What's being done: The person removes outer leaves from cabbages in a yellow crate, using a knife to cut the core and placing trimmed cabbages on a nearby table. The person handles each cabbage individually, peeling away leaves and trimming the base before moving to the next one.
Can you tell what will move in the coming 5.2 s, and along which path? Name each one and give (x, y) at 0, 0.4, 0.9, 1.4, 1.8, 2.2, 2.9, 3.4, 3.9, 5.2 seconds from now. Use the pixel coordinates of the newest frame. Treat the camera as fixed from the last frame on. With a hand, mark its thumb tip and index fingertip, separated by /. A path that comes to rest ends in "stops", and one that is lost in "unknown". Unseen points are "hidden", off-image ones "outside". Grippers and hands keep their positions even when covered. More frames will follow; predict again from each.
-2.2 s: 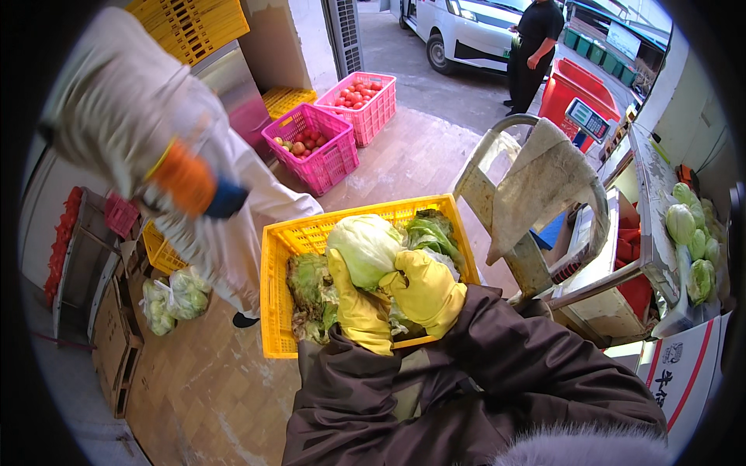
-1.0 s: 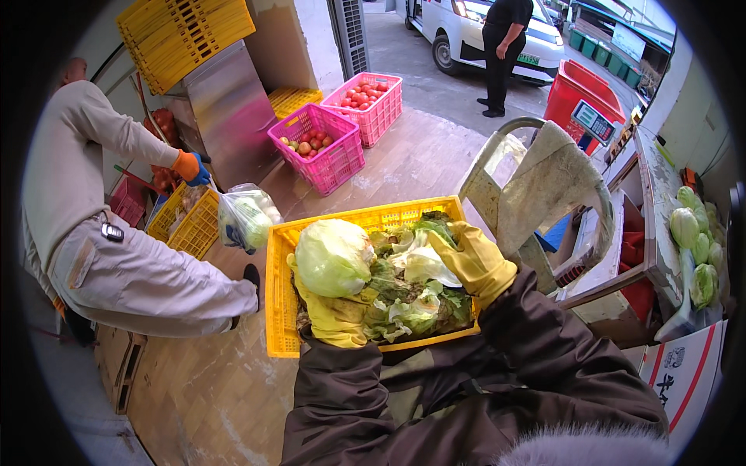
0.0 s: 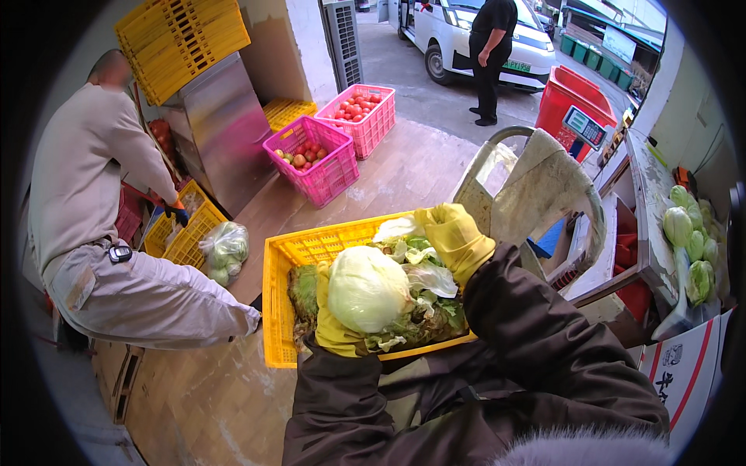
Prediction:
pale green cabbage: (367, 289) (364, 284) (408, 281) (439, 254) (392, 274) (373, 271) (374, 275) (369, 276) (355, 270) (368, 272)
left hand: (307, 263)/(358, 249) (322, 263)/(364, 250) (370, 269)/(391, 258) (364, 286)/(354, 301) (343, 256)/(381, 247) (323, 261)/(366, 244) (324, 264)/(371, 247) (320, 261)/(360, 249) (312, 264)/(342, 251) (349, 269)/(343, 252)
right hand: (416, 214)/(425, 230) (417, 225)/(406, 238) (424, 240)/(396, 252) (456, 224)/(430, 226) (420, 229)/(403, 228) (411, 253)/(405, 225) (399, 258)/(396, 261) (434, 233)/(435, 245) (428, 243)/(428, 242) (384, 300)/(401, 291)

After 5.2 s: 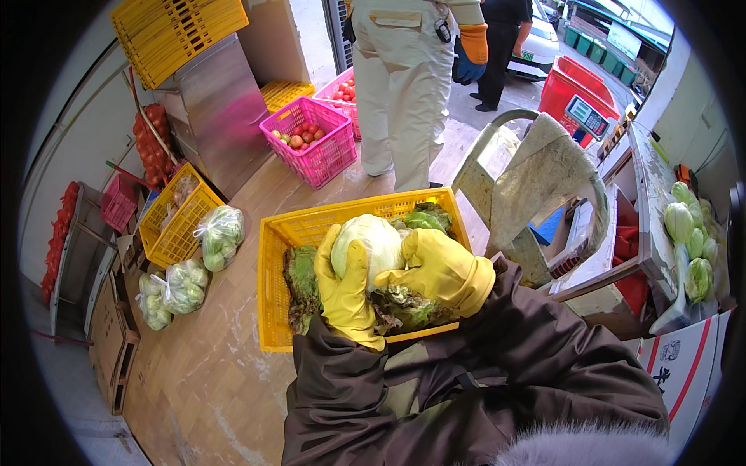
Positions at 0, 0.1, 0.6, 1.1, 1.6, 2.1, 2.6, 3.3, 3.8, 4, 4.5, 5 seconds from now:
pale green cabbage: (367, 250) (366, 250) (353, 250) (350, 251) (350, 250) (371, 249) (374, 251) (357, 247) (309, 251) (305, 249) (316, 246) (354, 247)
large pale cabbage leaf: hidden hidden hidden hidden hidden hidden hidden (420, 245) (422, 257) (427, 259) (411, 271) (418, 294)
left hand: (348, 247)/(340, 230) (356, 248)/(338, 229) (304, 248)/(336, 226) (295, 252)/(335, 227) (297, 248)/(340, 224) (341, 246)/(348, 226) (330, 237)/(358, 223) (341, 260)/(321, 231) (373, 251)/(340, 226) (327, 250)/(319, 226) (284, 252)/(316, 226) (318, 248)/(351, 228)
right hand: (383, 281)/(401, 271) (389, 281)/(403, 272) (436, 237)/(440, 251) (424, 249)/(423, 264) (399, 226)/(390, 227) (398, 216)/(390, 226) (397, 210)/(388, 220) (426, 210)/(412, 208) (471, 232)/(428, 229) (484, 241)/(453, 236) (425, 263)/(421, 236) (382, 263)/(389, 255)

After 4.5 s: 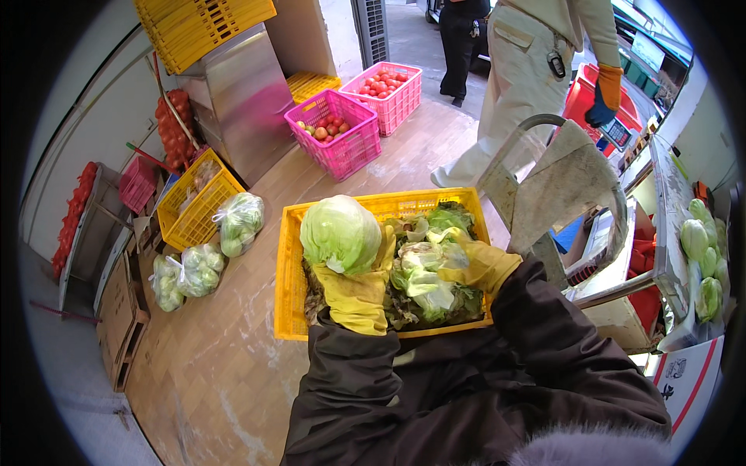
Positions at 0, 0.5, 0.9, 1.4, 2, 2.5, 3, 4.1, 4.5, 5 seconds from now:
pale green cabbage: (340, 236) (380, 239) (377, 237) (383, 238) (386, 236) (455, 239) (489, 248) (516, 254) (498, 247) (501, 263)
large pale cabbage leaf: (431, 268) (439, 286) stops
left hand: (308, 240)/(342, 216) (343, 238)/(376, 220) (337, 236)/(376, 218) (344, 238)/(374, 219) (383, 247)/(367, 227) (359, 244)/(350, 229) (458, 246)/(449, 223) (438, 248)/(420, 205) (420, 234)/(441, 212) (427, 214)/(434, 210)
right hand: (446, 261)/(443, 234) (406, 257)/(414, 250) (413, 251)/(427, 249) (405, 278)/(411, 277) (432, 247)/(432, 199) (464, 230)/(439, 208) (500, 216)/(476, 211) (506, 245)/(516, 206) (481, 257)/(514, 218) (518, 251)/(494, 223)

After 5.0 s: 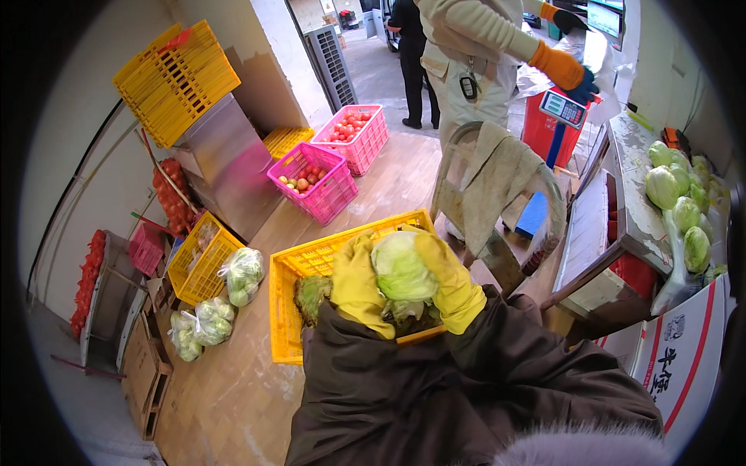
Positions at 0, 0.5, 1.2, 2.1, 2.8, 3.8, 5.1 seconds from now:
pale green cabbage: (404, 267) (425, 253) (441, 271) (676, 219) (678, 216) (678, 216) hidden
left hand: (355, 241)/(366, 236) (323, 254)/(324, 232) (377, 199)/(389, 219) (323, 277)/(321, 278) (329, 271)/(329, 276) (380, 259)/(379, 236) (309, 312)/(299, 316)
right hand: (420, 254)/(406, 236) (456, 223)/(415, 225) (410, 296)/(408, 263) (652, 216)/(679, 202) (578, 210)/(583, 199) (394, 264)/(374, 258) (415, 334)/(412, 330)

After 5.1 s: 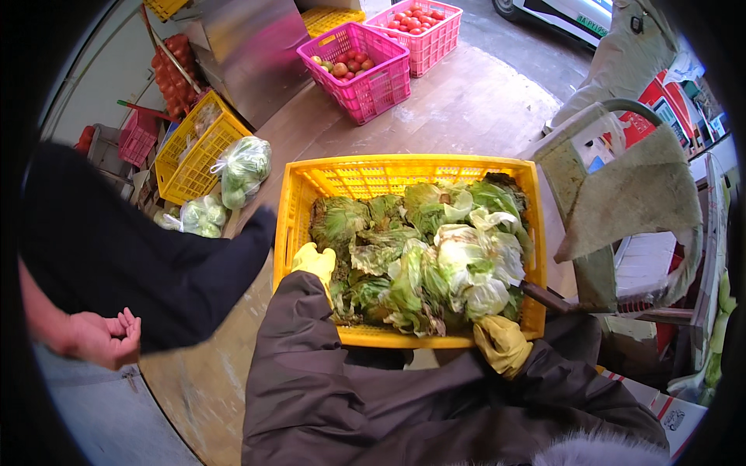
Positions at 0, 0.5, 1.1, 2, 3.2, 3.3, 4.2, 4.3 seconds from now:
left hand: (328, 251)/(312, 249) (330, 236)/(331, 228) (347, 226)/(309, 231) (355, 230)/(351, 204) (352, 233)/(350, 212) (351, 238)/(347, 214) (328, 263)/(318, 222) (328, 264)/(317, 224)

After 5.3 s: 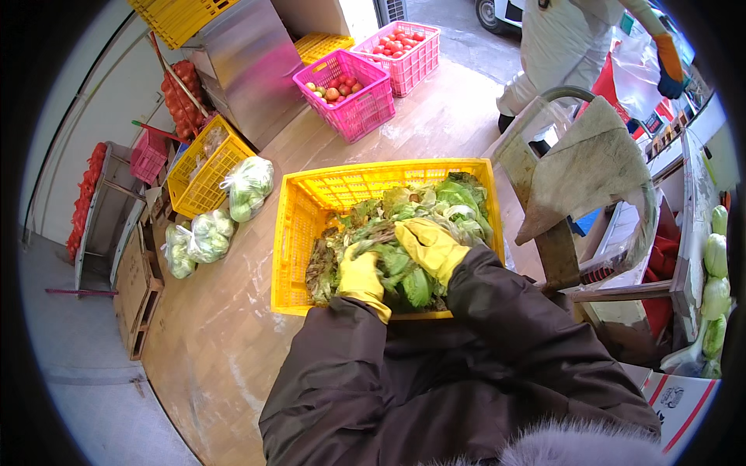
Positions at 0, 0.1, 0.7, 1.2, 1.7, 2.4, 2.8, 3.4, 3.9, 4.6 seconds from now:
leafy cabbage with wilted brown edges: (390, 259) (385, 260) (414, 245) (419, 249) (424, 242) (431, 240) (429, 234) (425, 230) (426, 237) (423, 242)
left hand: (378, 262)/(379, 246) (356, 255)/(351, 244) (419, 263)/(382, 223) (431, 276)/(375, 224) (422, 271)/(386, 216) (435, 257)/(391, 223) (436, 255)/(394, 222) (443, 257)/(400, 220) (440, 262)/(396, 224) (437, 264)/(392, 229)
right hand: (401, 232)/(401, 226) (402, 234)/(403, 226) (435, 221)/(432, 218) (484, 273)/(490, 271) (493, 287)/(496, 280) (462, 272)/(467, 255) (464, 278)/(470, 274) (446, 259)/(449, 259) (445, 271)/(452, 256) (445, 268)/(456, 249)

